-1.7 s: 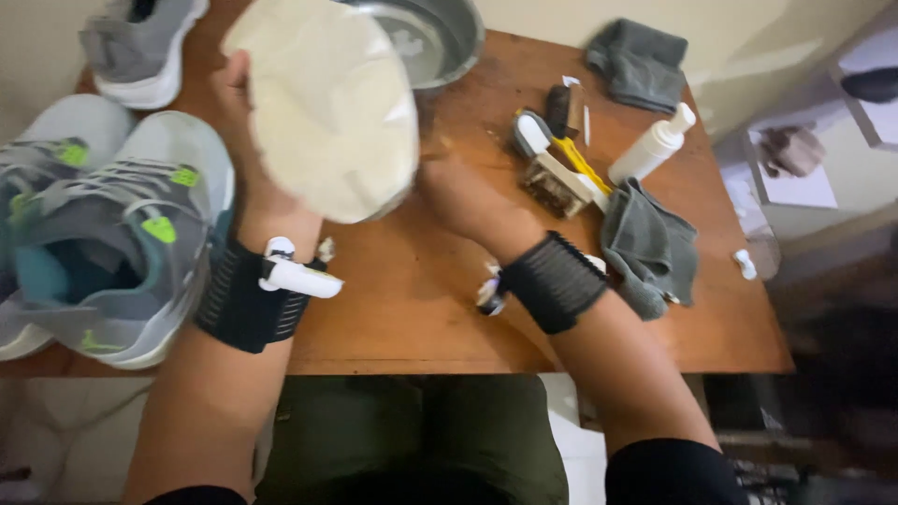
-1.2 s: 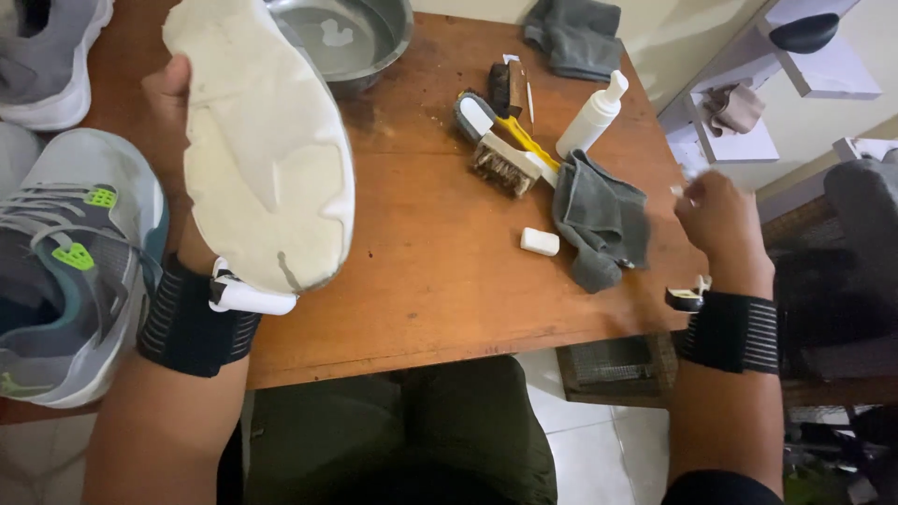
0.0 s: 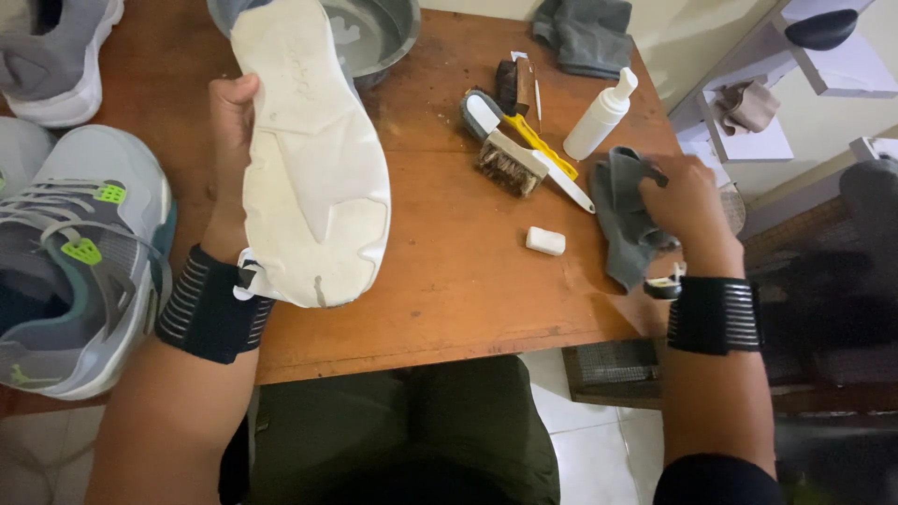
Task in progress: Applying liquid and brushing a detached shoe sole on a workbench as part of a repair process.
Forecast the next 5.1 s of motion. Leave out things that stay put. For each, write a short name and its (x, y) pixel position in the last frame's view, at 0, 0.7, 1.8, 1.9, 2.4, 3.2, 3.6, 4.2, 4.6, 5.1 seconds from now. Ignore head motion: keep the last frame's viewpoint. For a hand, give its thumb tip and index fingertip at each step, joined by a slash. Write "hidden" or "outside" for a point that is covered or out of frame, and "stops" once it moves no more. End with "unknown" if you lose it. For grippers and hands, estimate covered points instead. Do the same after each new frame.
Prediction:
gray shoe with white sole: (309, 151) (358, 139) (335, 160) (340, 169) (320, 137) (325, 138) (324, 140) (327, 143) (326, 142) (335, 153)
white foam pump bottle: (598, 119) (612, 96) (397, 154) (398, 152) (387, 193) (405, 190) (409, 188) (412, 185) (432, 193) (603, 85)
crumpled gray cloth: (629, 215) (577, 222) stops
left hand: (252, 78)/(294, 68) (304, 98)/(292, 72) (318, 105)/(281, 88) (335, 127)/(291, 94) (290, 91)/(275, 72) (287, 90)/(283, 74) (289, 91)/(288, 77) (292, 93)/(290, 79) (291, 93)/(288, 80) (301, 102)/(304, 94)
right hand: (657, 186)/(635, 163) (613, 91)/(637, 69) (383, 119)/(382, 64) (382, 118)/(385, 63) (372, 210)/(355, 156) (390, 207)/(382, 158) (393, 224)/(398, 152) (402, 212)/(397, 141) (430, 212)/(397, 164) (601, 62)/(628, 37)

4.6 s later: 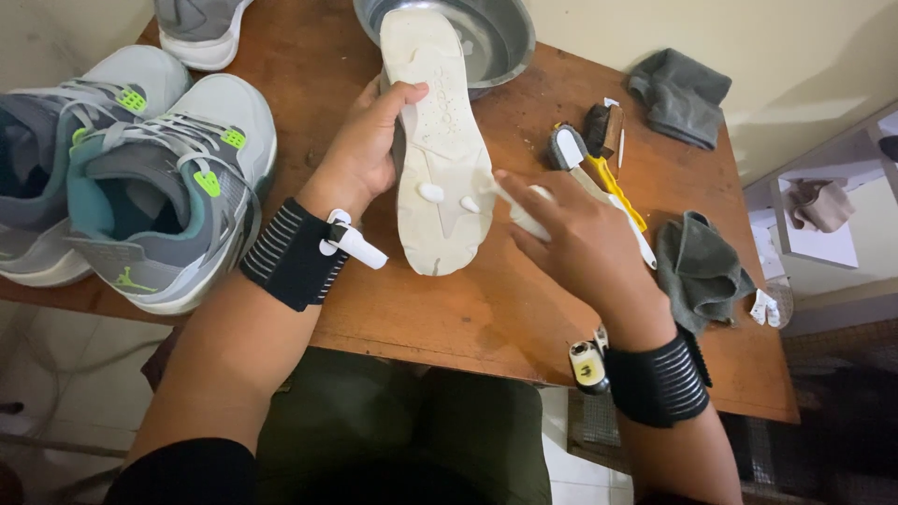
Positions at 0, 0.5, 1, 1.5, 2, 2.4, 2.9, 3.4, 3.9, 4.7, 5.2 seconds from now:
gray shoe with white sole: (435, 140) (440, 151) (440, 157) (436, 151) (435, 145) (436, 148) (433, 149) (436, 148) (433, 148) (434, 159) (434, 161)
white foam pump bottle: (528, 210) (708, 150) (692, 186) (684, 193) (695, 183) stops
yellow scrub brush: (613, 188) (613, 188) (613, 188) (613, 188) (613, 188) (613, 188) (614, 169) (621, 159) (542, 131) (498, 187) (500, 199)
white-handled brush with gray head: (599, 192) (599, 192) (599, 192) (599, 192) (613, 186) (618, 188) (593, 165) stops
left hand: (422, 89)/(418, 76) (427, 99)/(429, 92) (434, 112)/(432, 99) (427, 109)/(422, 87) (425, 104)/(416, 86) (427, 107)/(416, 85) (426, 106)/(415, 86) (426, 107)/(414, 85) (422, 105)/(413, 79) (423, 124)/(395, 95) (432, 120)/(401, 103)
right hand: (517, 227)/(503, 176) (712, 128)/(744, 111) (691, 172)/(734, 161) (703, 165)/(698, 161) (649, 231)/(652, 234) (639, 230)/(633, 216) (619, 185)/(620, 183) (637, 173)/(628, 178) (569, 152)/(552, 132) (525, 188)/(507, 192) (513, 204)/(503, 214)

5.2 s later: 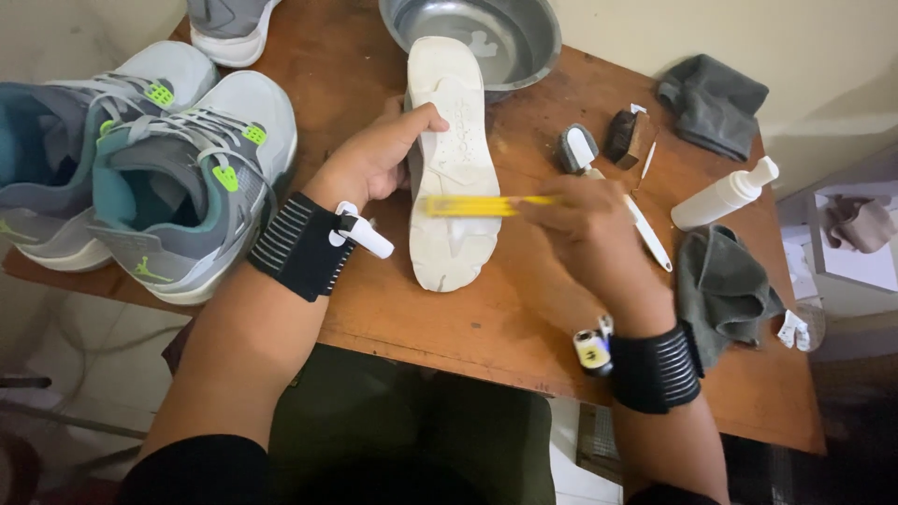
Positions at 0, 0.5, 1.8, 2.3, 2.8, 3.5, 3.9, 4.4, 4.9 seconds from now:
gray shoe with white sole: (452, 163) (452, 165) (448, 167) (448, 162) (444, 166) (446, 130) stops
yellow scrub brush: (512, 205) (537, 210) (521, 215) (517, 200) (517, 210) (517, 208) (515, 203) (540, 177) (537, 176)
left hand: (451, 121)/(422, 104) (445, 141)/(424, 98) (442, 135)/(417, 106) (445, 131)/(423, 104) (446, 138)/(431, 101) (447, 114)/(419, 58) (445, 109)/(424, 66) (454, 129)/(441, 95) (454, 116)/(443, 103)
right hand: (529, 209)/(519, 219) (544, 210)/(532, 207) (541, 232)/(522, 252) (536, 216)/(522, 218) (554, 191)/(517, 207) (548, 200)/(525, 200) (543, 193)/(519, 196) (558, 171)/(538, 169) (563, 186)/(557, 193)

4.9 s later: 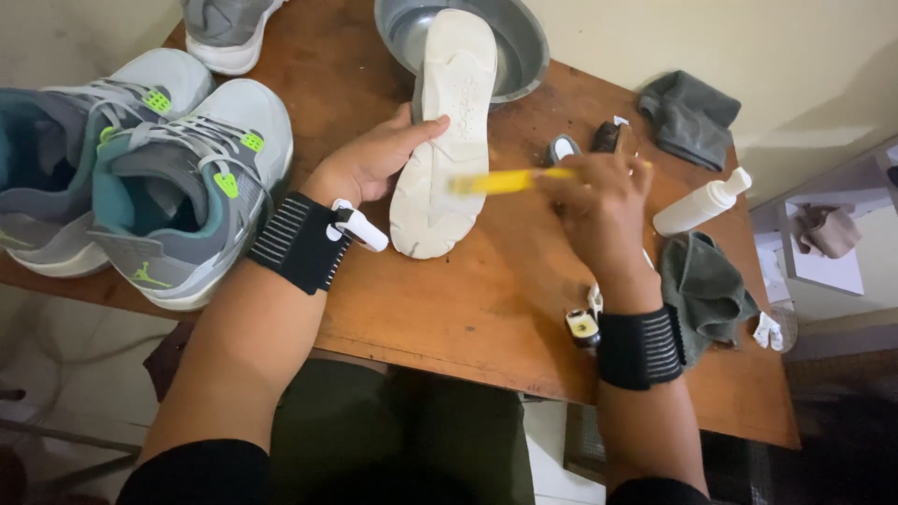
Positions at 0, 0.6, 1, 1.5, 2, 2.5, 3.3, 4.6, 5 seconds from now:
yellow scrub brush: (533, 178) (537, 175) (513, 207) (496, 222) (493, 222) (512, 196) (490, 204) (503, 166) (499, 170)
right hand: (552, 190)/(547, 197) (558, 183)/(538, 187) (540, 199)/(528, 218) (523, 219)/(502, 228) (518, 215)/(501, 234) (534, 202)/(521, 210) (529, 203)/(497, 211) (541, 177)/(508, 172) (541, 182)/(506, 178)

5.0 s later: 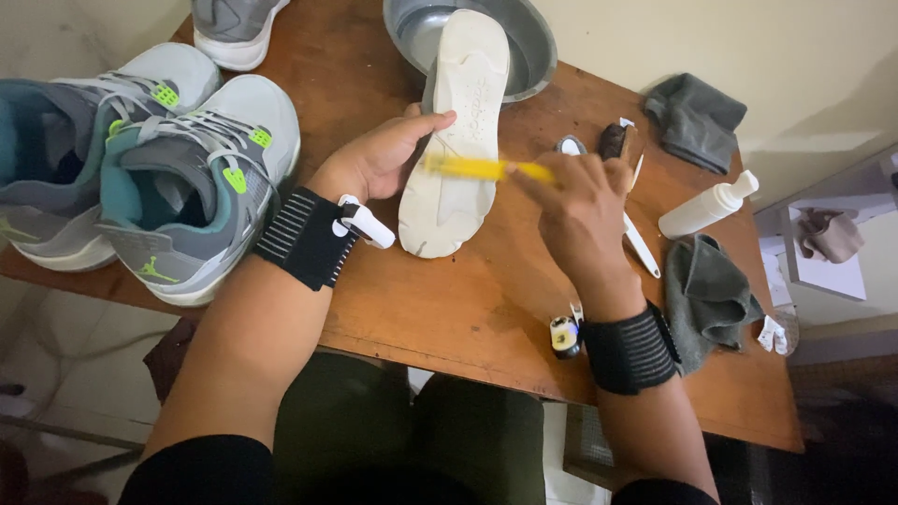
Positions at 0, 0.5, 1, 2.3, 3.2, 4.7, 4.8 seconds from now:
yellow scrub brush: (509, 170) (507, 178) (503, 194) (499, 195) (513, 184) (510, 192) (493, 198)
right hand: (551, 182)/(516, 178) (549, 182)/(514, 184) (543, 196)/(512, 203) (535, 202)/(502, 202) (554, 197)/(515, 190) (555, 198)/(514, 197) (535, 208)/(501, 208)

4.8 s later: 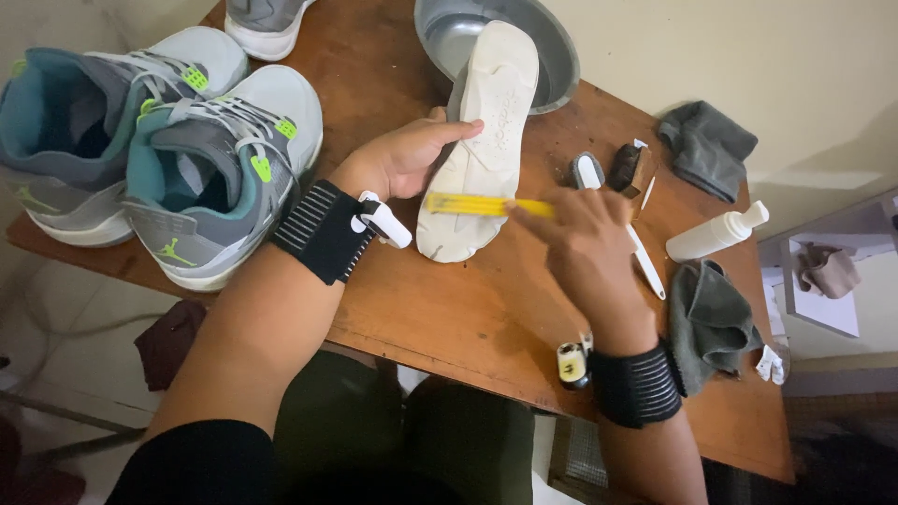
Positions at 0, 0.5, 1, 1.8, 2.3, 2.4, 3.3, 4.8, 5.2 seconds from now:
yellow scrub brush: (512, 208) (505, 214) (508, 217) (545, 197) (552, 188) (530, 197) (542, 207) (513, 238) (510, 240)
right hand: (553, 221)/(519, 218) (547, 226)/(512, 222) (544, 234)/(508, 228) (579, 212)/(549, 211) (580, 211)/(552, 201) (564, 218)/(537, 214) (578, 219)/(559, 229) (555, 247)/(535, 252) (545, 242)/(520, 252)

